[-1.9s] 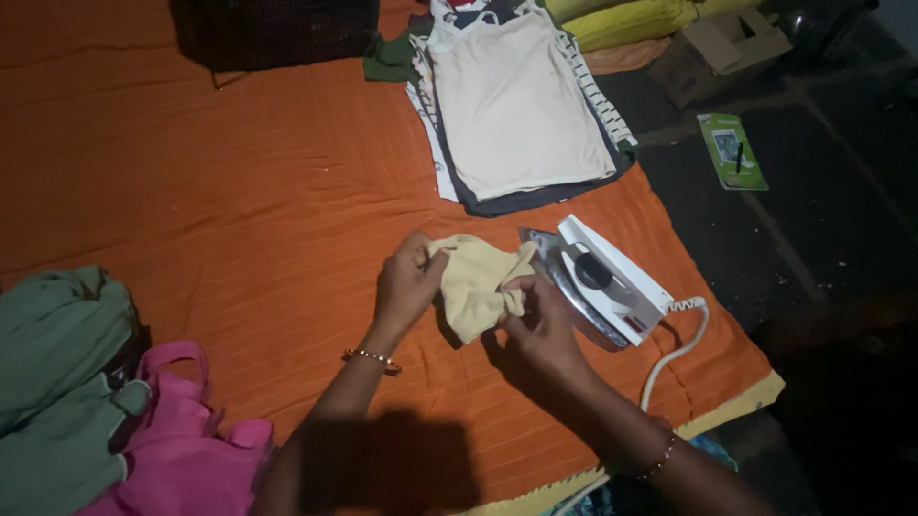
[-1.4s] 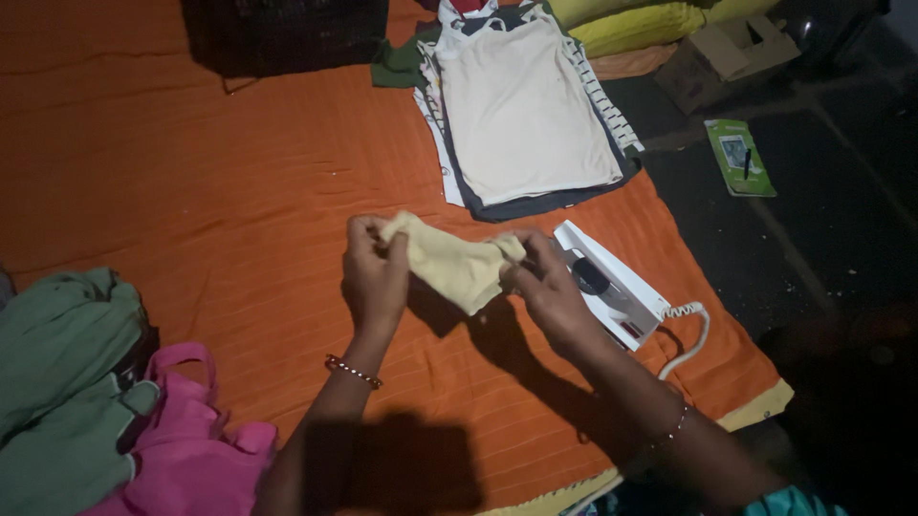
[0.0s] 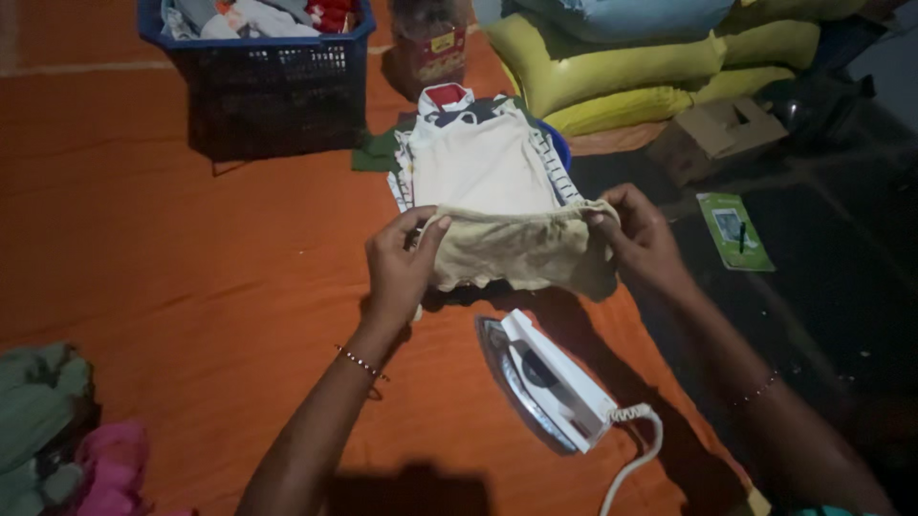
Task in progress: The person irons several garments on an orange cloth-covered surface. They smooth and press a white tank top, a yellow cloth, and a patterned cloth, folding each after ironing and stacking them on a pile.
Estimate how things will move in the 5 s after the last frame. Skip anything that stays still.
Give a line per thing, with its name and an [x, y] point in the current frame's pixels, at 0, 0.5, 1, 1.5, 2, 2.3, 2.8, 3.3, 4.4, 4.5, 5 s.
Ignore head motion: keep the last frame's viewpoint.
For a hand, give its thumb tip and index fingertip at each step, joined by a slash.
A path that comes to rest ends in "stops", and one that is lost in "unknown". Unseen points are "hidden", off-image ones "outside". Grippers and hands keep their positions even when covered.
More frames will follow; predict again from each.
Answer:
small pale yellow shorts: [516, 252] [498, 209] [503, 200] [489, 200] stops
white electric iron: [548, 381] [548, 381] [548, 381] [548, 381] [548, 381] [548, 381] [548, 381] [541, 363] [538, 355] stops
sage green garment: [36, 423] [36, 423] [36, 423] [36, 423] [36, 423] [36, 423] [36, 423] [36, 423] outside outside [251, 469]
left hand: [446, 220]/[436, 212] [447, 179]/[441, 178] [488, 178]/[490, 170] [463, 217]/[451, 184] [455, 216]/[459, 188] [476, 230]/[474, 200] [466, 230]/[462, 199] [450, 234]/[428, 201] [56, 422]/[5, 418] [79, 409]/[36, 409] [401, 338]/[372, 304]
right hand: [594, 216]/[596, 211] [550, 157]/[554, 160] [522, 170]/[532, 147] [493, 210]/[513, 176] [490, 213]/[511, 175] [489, 212]/[511, 172] [488, 212]/[511, 172] [522, 328]/[532, 256] [521, 325]/[540, 314] [521, 324]/[536, 308] [518, 317]/[533, 300]

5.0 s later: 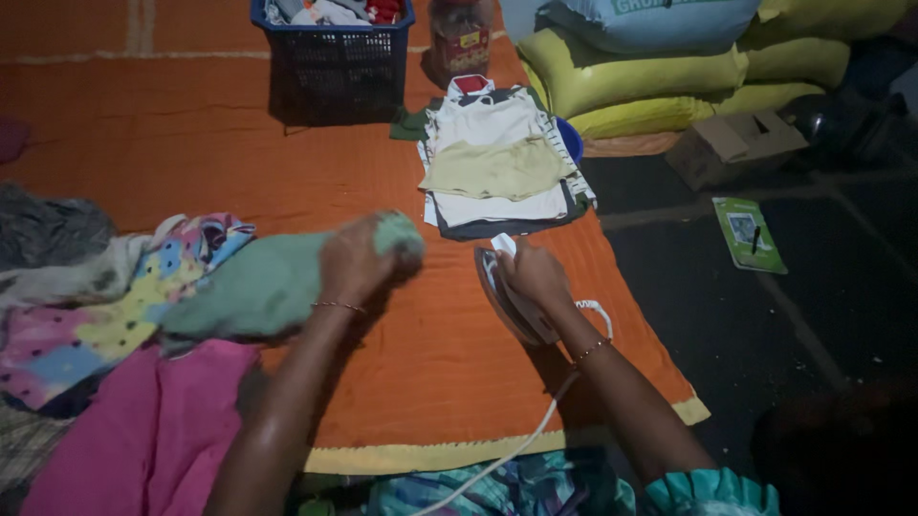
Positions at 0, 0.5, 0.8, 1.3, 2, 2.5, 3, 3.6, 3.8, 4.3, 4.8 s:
white electric iron: [518, 292] [519, 294] [517, 296] [518, 297] [518, 293] [589, 334] [602, 329] [605, 337] [607, 344] [624, 337] [624, 337]
sage green garment: [287, 280] [283, 281] [277, 282] [274, 285] [274, 285] [274, 285] [169, 264] [159, 288] stops
cream patterned baby pants: [79, 277] [79, 277] [79, 277] [83, 285] [110, 253] [528, 301] [528, 301] [528, 301] [525, 299] [525, 307] [473, 289]
left hand: [402, 244]/[383, 216] [277, 286]/[224, 258] [255, 283]/[232, 282] [186, 260]/[142, 259] [134, 190]/[121, 204] [476, 264]/[466, 232] [274, 279]/[230, 260] [460, 277]/[456, 275] [516, 323]/[508, 312] [525, 289]/[527, 275] [437, 218]/[443, 217]
right hand: [500, 251]/[516, 244] [501, 254]/[519, 245] [498, 254]/[519, 250] [501, 257]/[521, 250] [500, 253]/[518, 250] [574, 284]/[585, 273] [576, 278]/[596, 283] [576, 283]/[597, 284] [585, 291]/[604, 291] [548, 304]/[544, 270] [529, 323]/[526, 312]

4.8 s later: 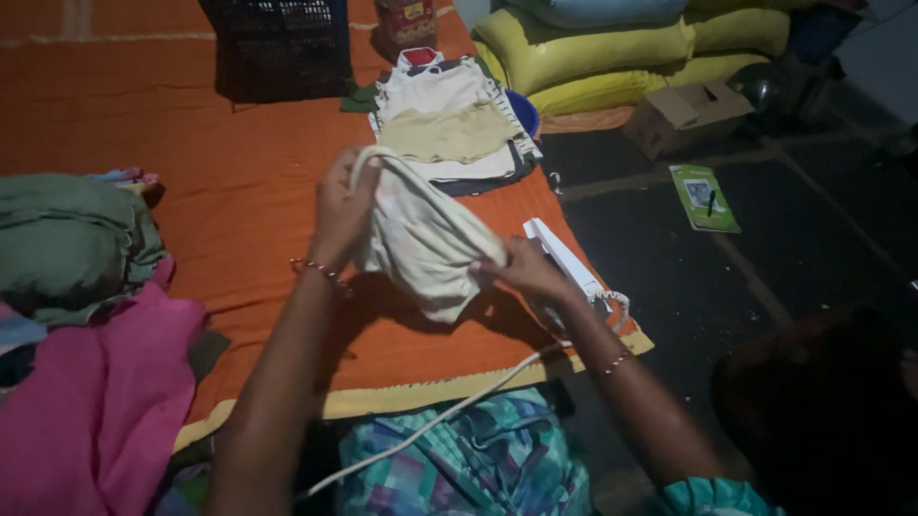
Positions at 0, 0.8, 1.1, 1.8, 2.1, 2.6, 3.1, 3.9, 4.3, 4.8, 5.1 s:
cream patterned baby pants: [423, 241] [438, 248] [423, 230] [522, 85] [456, 109] [403, 264] [387, 265] [383, 266] [388, 267] [404, 270] [401, 276]
left hand: [376, 161]/[384, 162] [450, 189]/[452, 189] [445, 185]/[449, 187] outside/[432, 20] [364, 81]/[371, 76] [289, 269]/[295, 272] [348, 237]/[355, 229] [433, 306]/[434, 284] [432, 312]/[436, 308] [410, 273]/[399, 234] [409, 293]/[408, 266]
right hand: [477, 270]/[476, 263] [473, 288]/[473, 243] [455, 274]/[466, 220] [603, 53]/[587, 30] [492, 193]/[474, 155] [346, 347]/[345, 325] [402, 290]/[406, 268] [480, 216]/[481, 194] [490, 247]/[498, 239] [543, 229]/[572, 213] [558, 216]/[581, 225]

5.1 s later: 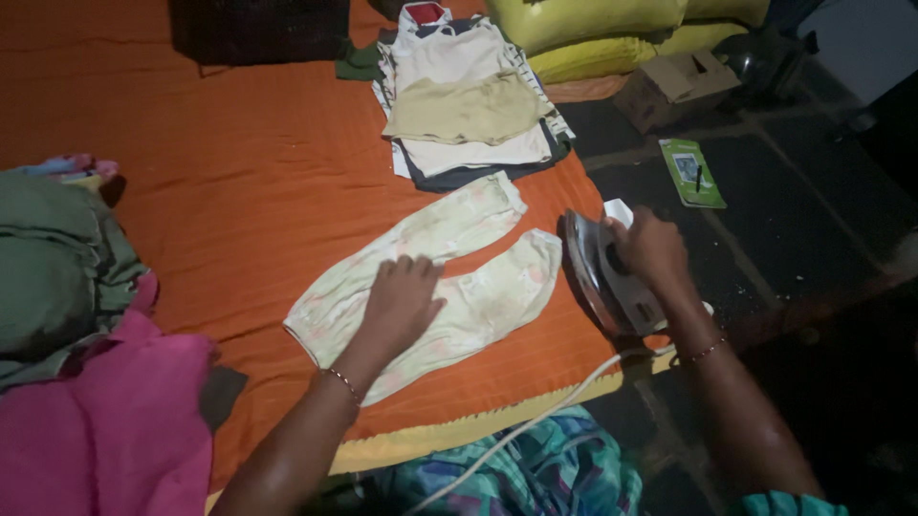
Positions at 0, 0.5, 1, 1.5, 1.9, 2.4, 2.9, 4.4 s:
white electric iron: [615, 274] [546, 231] [495, 246] [537, 242] [538, 229] [539, 241] [530, 223] [473, 253]
left hand: [438, 307]/[434, 274] [442, 287]/[443, 268] [440, 300]/[405, 245] [440, 299]/[404, 244] [441, 298]/[403, 242] [439, 298]/[403, 242] [438, 298]/[403, 242] [396, 344]/[397, 327]
right hand: [607, 220]/[628, 229] [513, 200]/[538, 187] [457, 224]/[484, 215] [503, 214]/[534, 210] [511, 193]/[538, 194] [508, 213]/[540, 208] [502, 190]/[530, 187] [451, 236]/[464, 222]

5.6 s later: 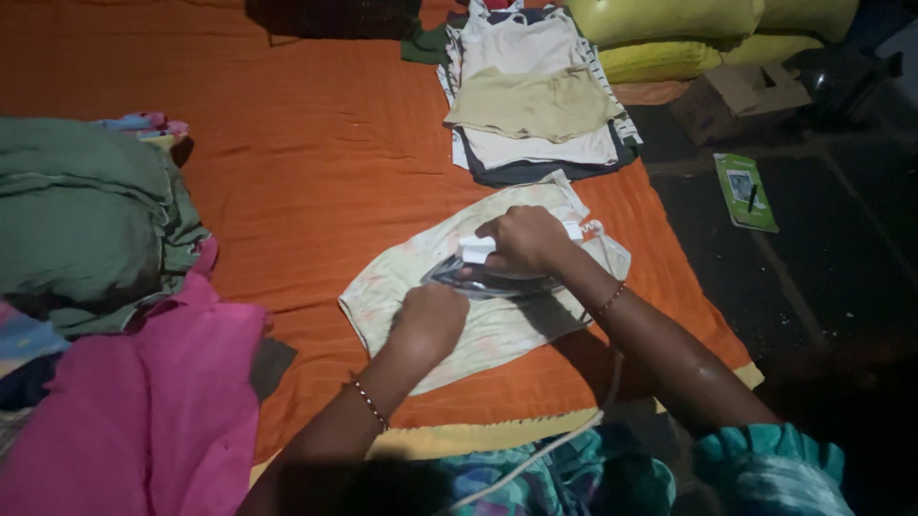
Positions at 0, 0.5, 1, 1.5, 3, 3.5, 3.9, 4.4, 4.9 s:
white electric iron: [502, 267] [478, 256] [469, 272] [532, 234] [668, 282] [682, 286] [687, 280] stops
cream patterned baby pants: [476, 294] [476, 294] [476, 294] [476, 294] [476, 294] [476, 294] [483, 275] [482, 269] [479, 263]
left hand: [446, 315]/[447, 319] [455, 326]/[456, 327] [445, 327]/[448, 328] [438, 328]/[444, 328] [497, 279]/[495, 273] [496, 275]/[494, 275] [493, 262]/[485, 259] [477, 250]/[467, 253] [509, 306]/[505, 287]
right hand: [487, 262]/[479, 236] [456, 239]/[462, 215] [433, 276]/[449, 244] [506, 220]/[521, 200] [657, 242]/[680, 259] [658, 234]/[697, 191] [602, 248]/[599, 234] [593, 195]/[601, 194] [604, 219]/[619, 199]

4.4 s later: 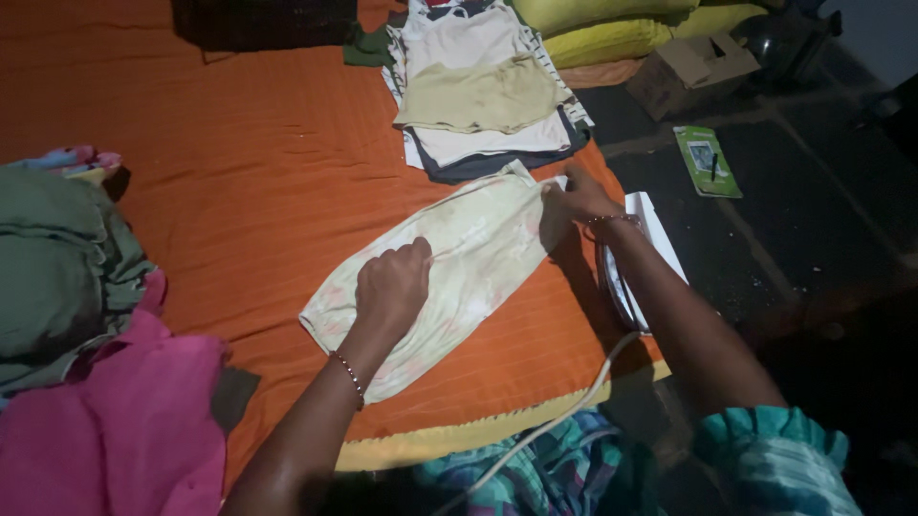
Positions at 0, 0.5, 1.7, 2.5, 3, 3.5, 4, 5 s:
white electric iron: [643, 264] [643, 264] [643, 264] [638, 267] [619, 258] [543, 282] [583, 275] [596, 261]
left hand: [430, 257]/[420, 262] [469, 311]/[462, 292] [429, 277]/[426, 277] [485, 325]/[481, 278] [483, 341]/[463, 272] [484, 345]/[454, 266] [482, 345]/[456, 267] [482, 367]/[488, 319]
right hand: [545, 184]/[555, 182] [559, 208]/[571, 186] [535, 217]/[542, 206] [626, 219]/[655, 194] [612, 228]/[617, 201] [521, 267]/[541, 256] [552, 244]/[588, 243] [568, 221]/[602, 232]

